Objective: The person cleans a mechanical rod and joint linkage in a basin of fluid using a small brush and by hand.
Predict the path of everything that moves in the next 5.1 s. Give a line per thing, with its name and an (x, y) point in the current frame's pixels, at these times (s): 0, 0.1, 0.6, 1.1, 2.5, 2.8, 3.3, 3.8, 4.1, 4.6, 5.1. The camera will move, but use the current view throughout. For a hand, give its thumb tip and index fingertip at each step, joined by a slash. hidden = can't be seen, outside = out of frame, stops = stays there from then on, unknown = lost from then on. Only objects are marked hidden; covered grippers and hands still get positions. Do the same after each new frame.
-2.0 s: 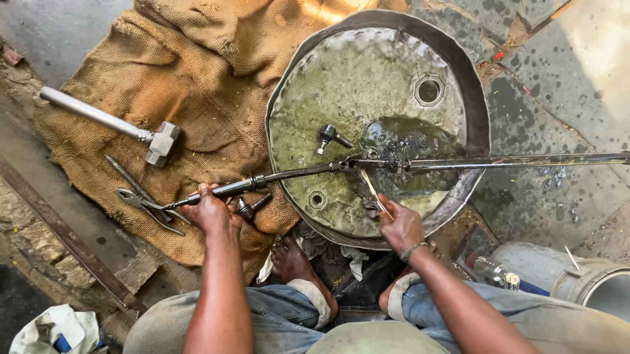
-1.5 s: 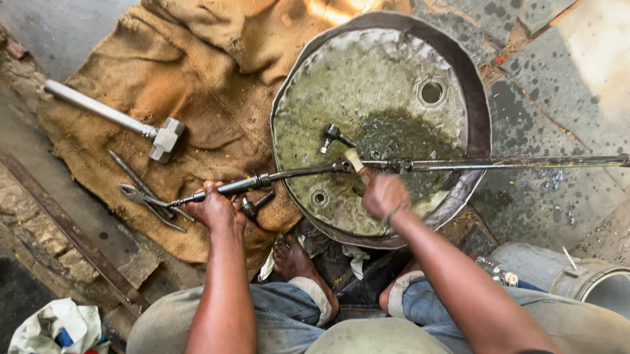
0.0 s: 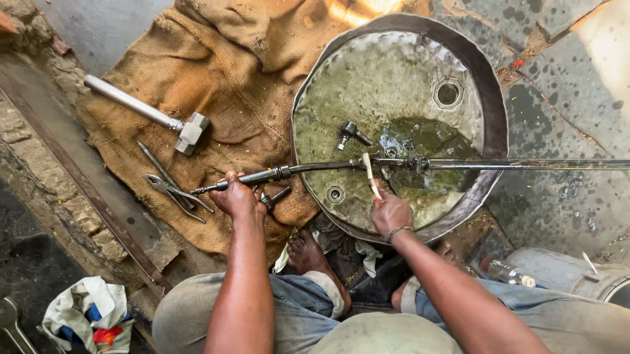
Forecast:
small toothbrush: (371, 177) (368, 173) (329, 200) (361, 170) (365, 169) (379, 177) (395, 180) (426, 185) (407, 195) (388, 191) (390, 206)
dark wet rag: (394, 203) (394, 203) (394, 203) (394, 203) (394, 203) (394, 203) (394, 203) (394, 203) (394, 203) (390, 206) (439, 191)
left hand: (230, 173)/(216, 182) (230, 174)/(219, 182) (229, 171)/(222, 178) (227, 173)/(218, 181) (226, 173)/(212, 182) (226, 174)/(219, 180) (222, 175)/(206, 186) (223, 177)/(209, 185) (221, 180)/(212, 185) (218, 189)/(206, 199) (221, 194)/(221, 199)
right hand: (375, 197)/(373, 186) (370, 194)/(369, 190) (347, 213)/(339, 202) (374, 196)/(370, 188) (384, 192)/(383, 195) (395, 192)/(394, 197) (411, 190)/(408, 182) (440, 196)/(440, 194) (424, 215)/(420, 207) (387, 227)/(384, 216) (434, 186)/(445, 198)

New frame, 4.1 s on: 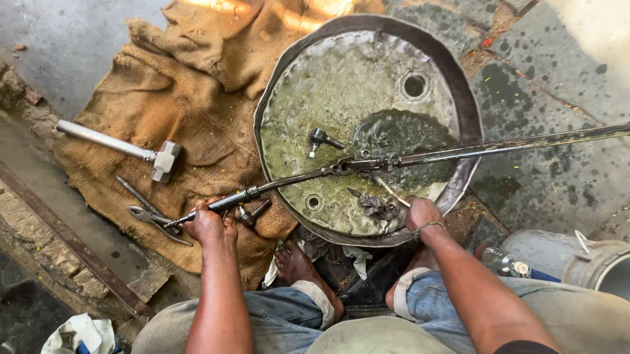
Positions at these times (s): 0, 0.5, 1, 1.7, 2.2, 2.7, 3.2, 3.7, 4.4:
long metal rod linkage: (372, 164) (373, 171) (371, 167) (371, 165) (355, 155) (346, 157) (346, 159) (347, 159) (363, 173)
small toothbrush: (394, 194) (374, 191) (371, 210) stops
dark wet rag: (375, 206) (369, 211) (420, 188) (391, 198) (356, 151) (347, 145) (344, 135) (364, 152) (361, 167)
left hand: (200, 203)/(194, 209) (201, 211)/(191, 222) (204, 216)/(206, 221) (208, 215)/(206, 219) (214, 211)/(205, 220) (214, 214)/(206, 219) (214, 214)/(206, 218) (214, 212)/(208, 218) (210, 218)/(206, 225)
right hand: (411, 212)/(408, 204) (374, 229)/(371, 218) (419, 182)/(432, 192) (402, 206)/(399, 195) (371, 162)/(364, 151) (356, 143)/(359, 136) (339, 130)/(349, 129) (374, 159)/(371, 145) (384, 172)/(378, 169)

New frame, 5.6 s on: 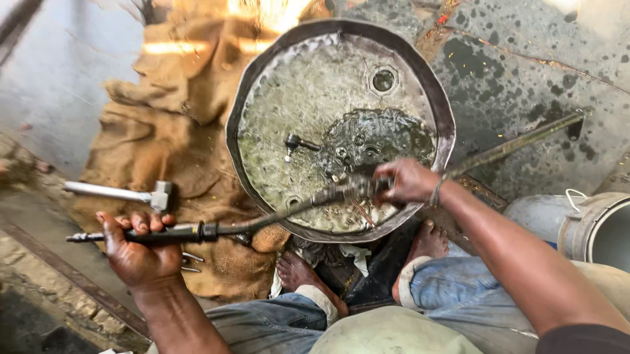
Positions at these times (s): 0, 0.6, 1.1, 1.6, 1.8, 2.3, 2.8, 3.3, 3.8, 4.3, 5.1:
long metal rod linkage: (359, 187) (361, 169) (356, 165) (362, 171) (358, 173) (355, 171) (349, 173) (347, 175) (337, 177) stops
small toothbrush: (362, 212) (362, 212) (362, 212) (362, 212) (362, 205) (364, 203) (390, 206) (378, 196) (352, 177) (366, 175) (364, 181)
dark wet rag: (366, 187) (359, 167) (354, 167) (366, 222) (361, 226) stops
left hand: (93, 218)/(125, 227) (70, 224)/(123, 218) (67, 203)/(126, 206) (99, 188)/(141, 197) (107, 193)/(141, 200) (121, 192)/(153, 198) (120, 188)/(151, 197) stops
right hand: (380, 200)/(372, 181) (366, 173)/(352, 170) (362, 166)/(352, 168) (359, 225)/(361, 217) (370, 221)/(378, 214) (376, 223)/(384, 211) (406, 219)/(404, 207) (403, 205)/(395, 202) (377, 179)/(364, 178) (384, 180)/(383, 177) (380, 186)/(382, 185)

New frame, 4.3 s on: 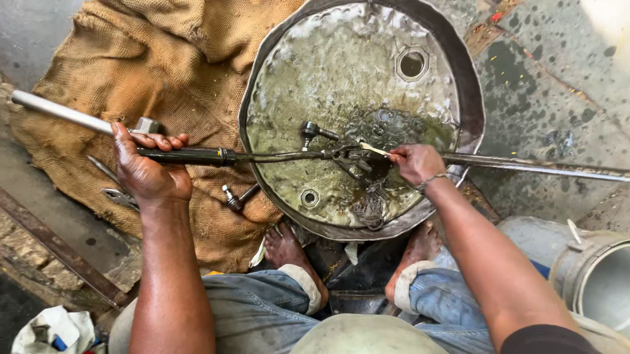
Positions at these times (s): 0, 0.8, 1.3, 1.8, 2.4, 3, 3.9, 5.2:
long metal rod linkage: (362, 151) (359, 154) (355, 153) (361, 153) (367, 150) (382, 148) (373, 135) (375, 140)
small toothbrush: (379, 151) (377, 157) (376, 157) (363, 162) (392, 161) (357, 157) (375, 139) (380, 138)
left hand: (107, 127)/(143, 146) (106, 126)/(141, 143) (107, 126)/(141, 143) (109, 123)/(143, 142) (114, 126)/(146, 142) (144, 117)/(174, 126) (145, 119)/(161, 123) (142, 119)/(159, 122)
right hand: (395, 159)/(394, 155) (390, 165)/(392, 163) (386, 157)/(387, 155) (382, 165)/(381, 164) (401, 171)/(400, 172) (360, 175)/(358, 176) (387, 144)/(385, 141) (400, 144)/(389, 137)

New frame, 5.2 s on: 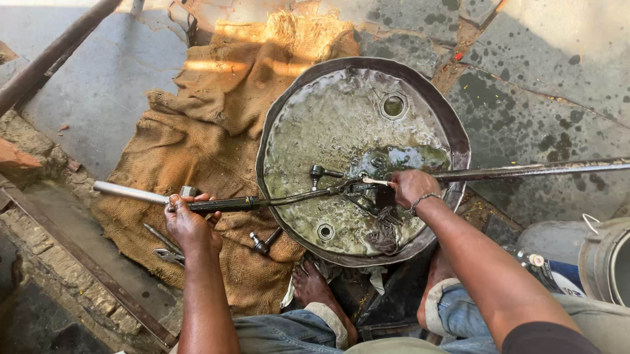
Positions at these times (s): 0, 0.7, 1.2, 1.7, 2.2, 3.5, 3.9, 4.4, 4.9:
small toothbrush: (379, 182) (374, 201) (369, 193) (380, 194) (363, 199) (413, 198) (363, 187) (360, 181) (381, 184)
right hand: (404, 184)/(393, 179) (393, 203)/(386, 197) (403, 202)/(387, 194) (395, 198)/(394, 194) (388, 208)/(379, 202) (424, 209)/(428, 213) (388, 192)/(376, 183) (393, 191)/(377, 184) (398, 190)/(391, 188)

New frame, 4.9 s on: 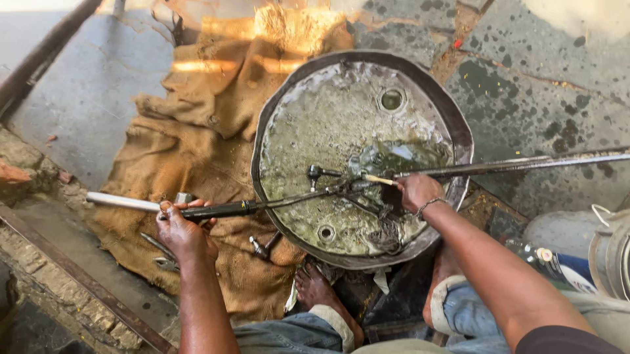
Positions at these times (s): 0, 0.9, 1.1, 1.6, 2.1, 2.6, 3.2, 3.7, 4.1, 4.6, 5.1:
long metal rod linkage: (369, 180) (374, 183) (370, 183) (372, 185) (374, 184) (372, 181) (368, 182) (359, 179) (361, 186) (349, 189) (345, 192)
small toothbrush: (383, 181) (351, 197) (375, 191) (364, 199) (395, 189) (366, 206) (370, 186) (365, 184) (354, 195) (348, 188) (349, 190)
right hand: (401, 186)/(394, 185) (363, 224)/(356, 221) (376, 217)/(372, 222) (369, 219)/(373, 219) (398, 203)/(396, 198) (386, 222)/(379, 218) (385, 191)/(392, 198) (383, 188)/(381, 187) (364, 196)/(370, 199) (362, 184)/(368, 189) (368, 186)/(367, 188)

